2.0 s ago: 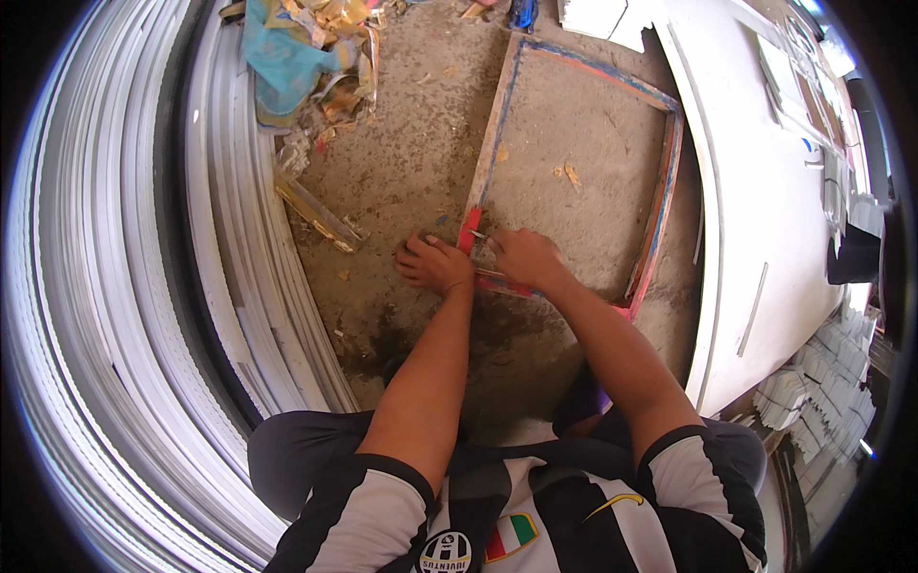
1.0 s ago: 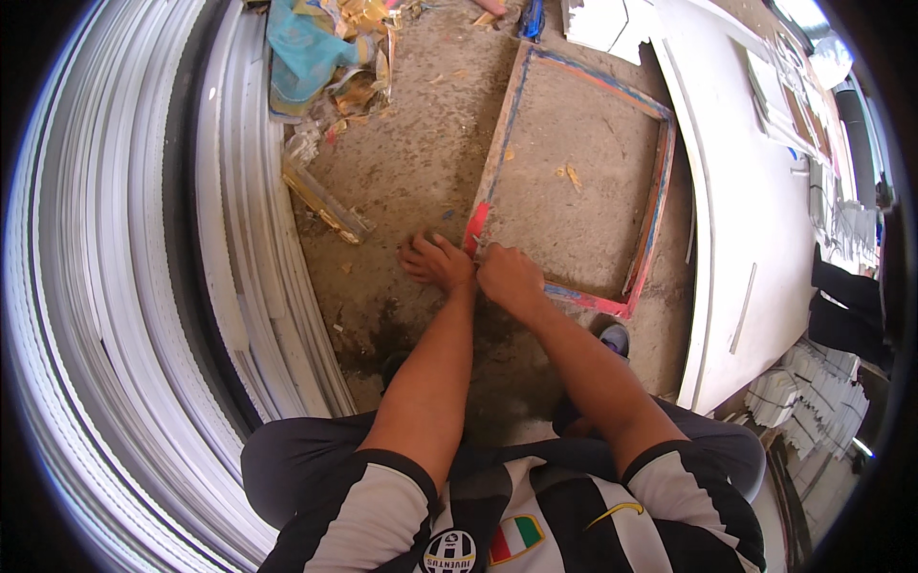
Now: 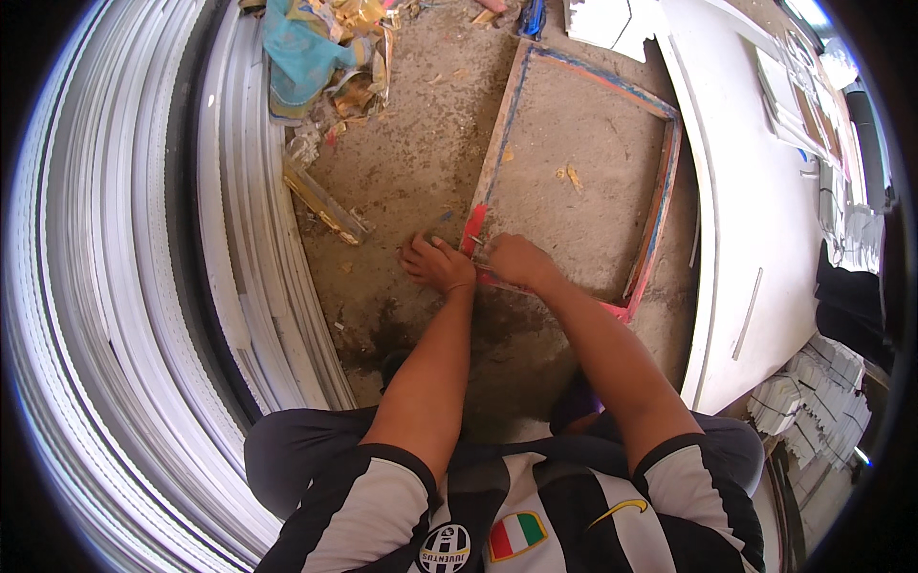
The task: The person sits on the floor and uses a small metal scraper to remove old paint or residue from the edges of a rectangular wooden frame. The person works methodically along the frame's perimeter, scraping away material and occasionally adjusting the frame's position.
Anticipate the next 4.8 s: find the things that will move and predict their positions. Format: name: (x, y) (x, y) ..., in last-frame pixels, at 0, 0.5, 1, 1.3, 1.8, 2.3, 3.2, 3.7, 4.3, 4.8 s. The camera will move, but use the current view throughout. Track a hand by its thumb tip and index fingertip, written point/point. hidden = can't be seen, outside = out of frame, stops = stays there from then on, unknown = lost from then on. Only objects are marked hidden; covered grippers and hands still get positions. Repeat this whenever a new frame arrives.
right hand: (487, 258)/(495, 259) (486, 266)/(491, 265) (483, 248)/(487, 251) (493, 258)/(499, 259) (491, 254)/(495, 249) (497, 249)/(510, 253) (501, 239)/(511, 236) (499, 237)/(510, 237) (497, 243)/(504, 242) (493, 252)/(501, 254)

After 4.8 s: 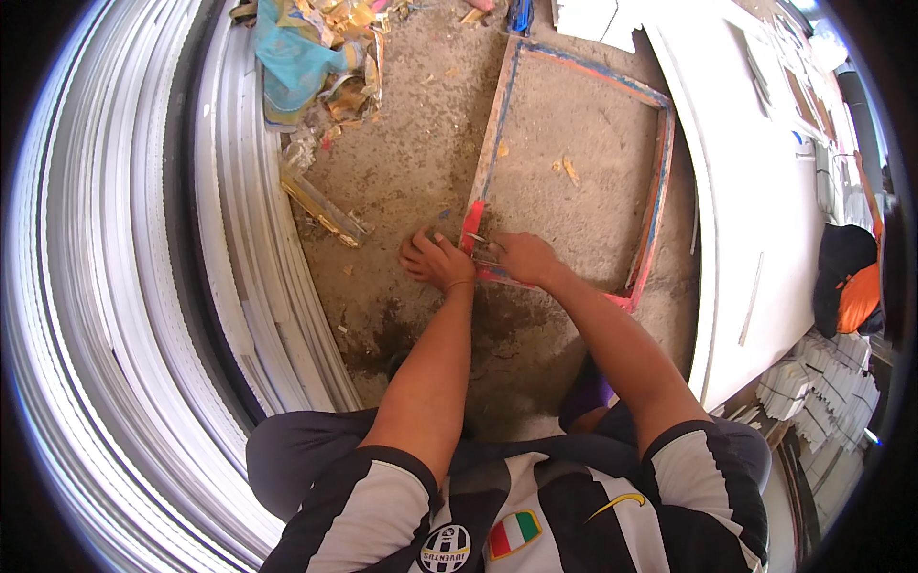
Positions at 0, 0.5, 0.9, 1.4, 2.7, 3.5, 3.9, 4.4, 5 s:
small metal scraper knife with red handle: (492, 245) (484, 258) (482, 259) (506, 289) (485, 265) (506, 292) (501, 287) (485, 252) (491, 258)
left hand: (438, 237)/(421, 230) (446, 241)/(427, 230) (450, 244)/(433, 232) (457, 241)/(436, 230) (448, 242)/(429, 230) stops
right hand: (493, 248)/(502, 249) (490, 265)/(497, 265) (484, 269)/(491, 271) (487, 256)/(492, 275) (489, 264)/(496, 269) (484, 267)/(484, 279) (478, 260)/(484, 265) (487, 261)/(497, 260) (492, 258)/(498, 261)

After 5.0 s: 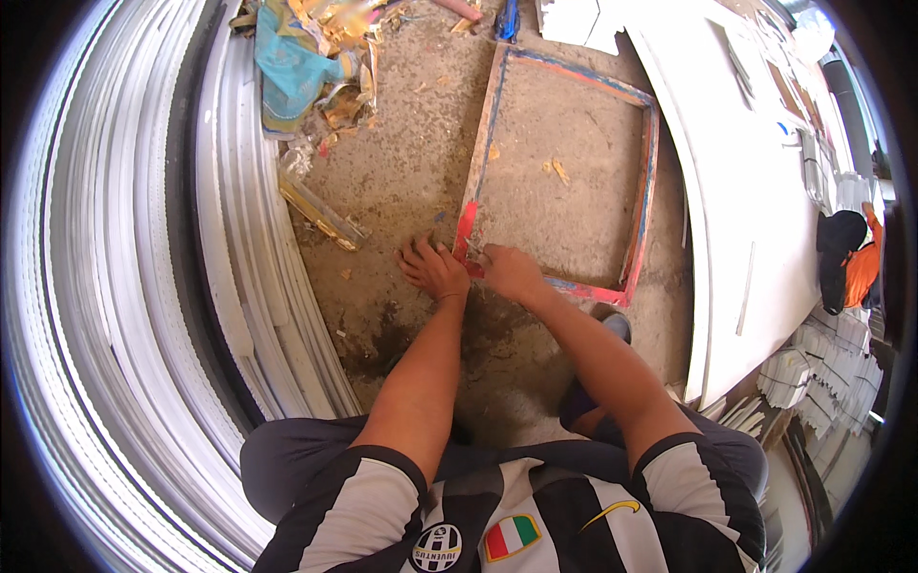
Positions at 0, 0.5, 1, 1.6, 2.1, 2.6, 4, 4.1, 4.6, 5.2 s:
small metal scraper knife with red handle: (483, 259) (474, 267) (468, 262) (473, 258) (503, 285) (498, 283) (492, 262) (492, 265) (480, 268) (477, 268)
left hand: (441, 246)/(423, 235) (442, 247)/(427, 235) (445, 251)/(431, 240) (440, 249)/(425, 240) (441, 247)/(425, 239) (434, 249)/(418, 240) (439, 249)/(425, 240) (440, 249)/(426, 239) (450, 260)/(445, 242) (454, 264)/(451, 244)
right hand: (485, 259)/(490, 262) (478, 271)/(483, 273) (469, 272)/(480, 275) (478, 267)/(488, 267) (474, 265)/(482, 273) (466, 261)/(475, 276) (487, 258)/(493, 257) (489, 261)/(496, 260) (482, 272)/(487, 271) (484, 283)/(489, 276)

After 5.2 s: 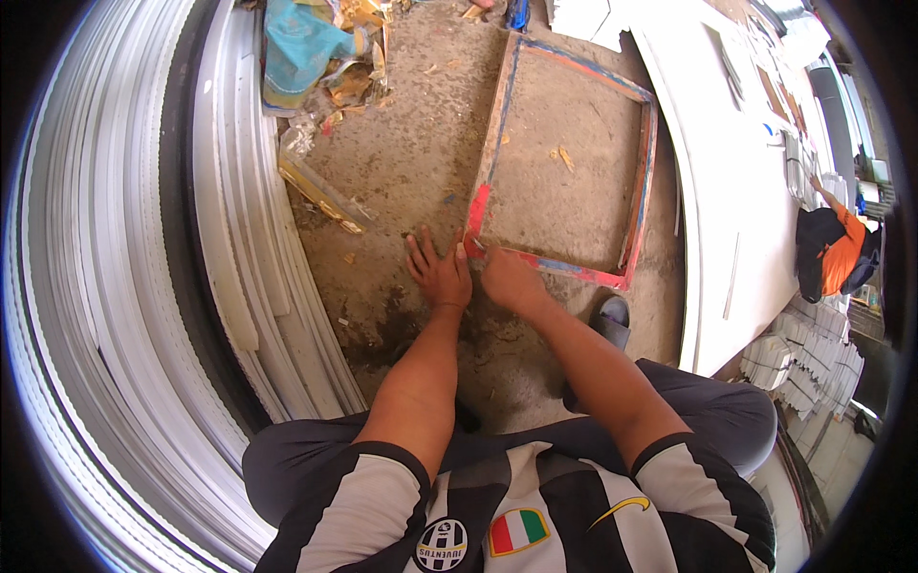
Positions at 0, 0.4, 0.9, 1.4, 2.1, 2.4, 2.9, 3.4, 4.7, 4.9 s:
small metal scraper knife with red handle: (485, 252) (481, 252) (484, 257) (477, 259) (497, 240) (496, 233) (492, 237) (491, 235) (484, 250) (484, 252)
right hand: (493, 267)/(496, 261) (481, 264)/(490, 260) (486, 262)/(486, 264) (475, 263)/(476, 267) (502, 244)/(510, 242) (500, 233)/(509, 231) (501, 238)/(507, 233) (504, 242)/(509, 238) (492, 262)/(496, 261) (495, 265)/(497, 262)

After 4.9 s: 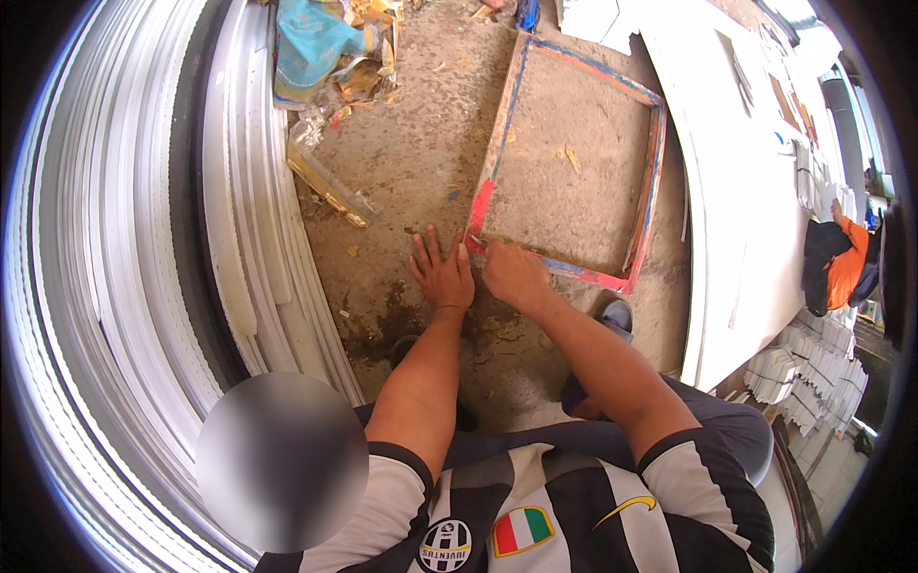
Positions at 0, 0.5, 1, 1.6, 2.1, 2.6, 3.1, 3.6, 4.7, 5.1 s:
small metal scraper knife with red handle: (486, 249) (486, 251) (487, 250) (486, 251) (482, 248) (484, 253) (480, 257) (478, 256) (496, 229) (492, 233)
right hand: (496, 263)/(499, 260) (495, 264)/(500, 264) (496, 265)/(499, 265) (497, 264)/(501, 263) (482, 259)/(492, 263) (486, 257)/(486, 255) (481, 260)/(479, 256) (479, 260)/(482, 262) (497, 234)/(504, 230) (497, 233)/(500, 231)

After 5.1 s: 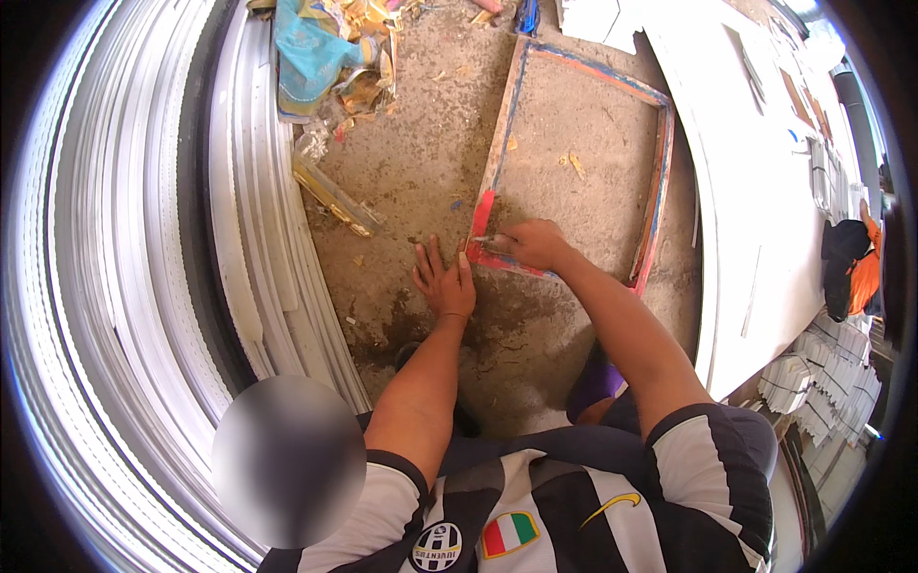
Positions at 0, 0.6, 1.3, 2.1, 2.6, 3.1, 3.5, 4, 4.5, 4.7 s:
small metal scraper knife with red handle: (498, 241) (503, 267) (502, 271) (488, 279) (501, 282) (498, 282) (497, 282) (498, 278) (506, 287) (509, 289)
right hand: (502, 241)/(506, 238) (511, 285)/(503, 258) (511, 291)/(500, 263) (487, 291)/(485, 262) (507, 297)/(500, 268) (504, 296)/(498, 265) (505, 302)/(498, 264) (500, 285)/(494, 260) (504, 278)/(494, 260) (507, 276)/(493, 266)

